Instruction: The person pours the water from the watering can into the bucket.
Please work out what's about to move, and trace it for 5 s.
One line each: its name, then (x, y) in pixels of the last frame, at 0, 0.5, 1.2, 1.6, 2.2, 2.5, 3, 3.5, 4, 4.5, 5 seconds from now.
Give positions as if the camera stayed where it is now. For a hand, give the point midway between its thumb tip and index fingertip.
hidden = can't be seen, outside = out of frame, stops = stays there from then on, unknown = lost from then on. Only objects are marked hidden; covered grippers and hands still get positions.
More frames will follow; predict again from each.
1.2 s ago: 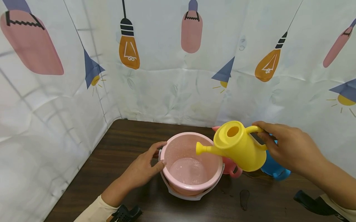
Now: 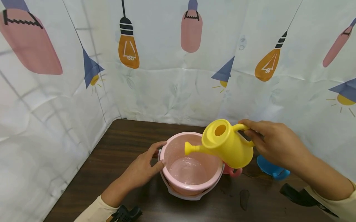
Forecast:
right hand: (238, 129) (237, 128) (235, 128) (233, 128) (231, 128) stops

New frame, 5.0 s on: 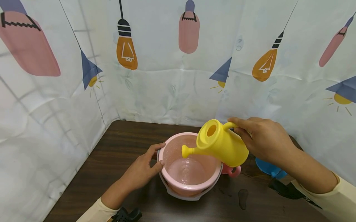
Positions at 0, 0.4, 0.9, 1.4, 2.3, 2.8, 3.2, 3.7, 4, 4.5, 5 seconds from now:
yellow watering can: (223, 143) (223, 143) (222, 143) (221, 143) (219, 143) (218, 144) (218, 143) (217, 144) (218, 144) (226, 144) (234, 146)
right hand: (228, 127) (228, 126) (227, 126) (225, 125) (221, 126) (217, 126) (216, 126) (214, 126) (216, 126) (234, 129) (253, 138)

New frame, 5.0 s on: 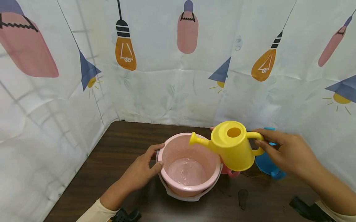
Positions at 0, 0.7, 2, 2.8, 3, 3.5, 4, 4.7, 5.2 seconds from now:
yellow watering can: (234, 146) (244, 149) (263, 141) (256, 148) (254, 151) (253, 151) (252, 153) stops
right hand: (252, 138) (265, 152) (281, 154) (268, 161) (264, 163) (262, 164) (261, 166) (259, 169) (273, 168)

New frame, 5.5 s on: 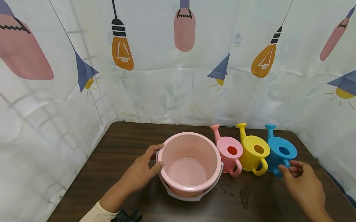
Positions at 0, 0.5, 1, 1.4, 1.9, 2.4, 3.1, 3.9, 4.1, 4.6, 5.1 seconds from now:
blue watering can: (280, 155) (280, 155) (280, 156) (281, 155) (287, 152) (297, 146) (300, 141) (283, 141) (278, 141) (266, 143) (257, 148)
right hand: (285, 165) (288, 168) (286, 169) (291, 171) (303, 167) (323, 157) (334, 145) (316, 140) (311, 139) (298, 139) (286, 142)

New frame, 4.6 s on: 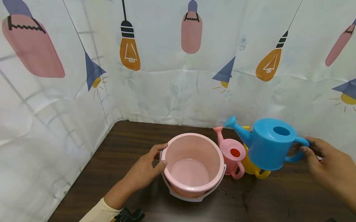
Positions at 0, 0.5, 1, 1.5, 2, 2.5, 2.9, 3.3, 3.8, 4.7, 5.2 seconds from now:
blue watering can: (271, 144) (262, 148) (255, 151) (250, 153) stops
right hand: (302, 143) (289, 145) (283, 147) (276, 146) (270, 146) (270, 145) (267, 143) stops

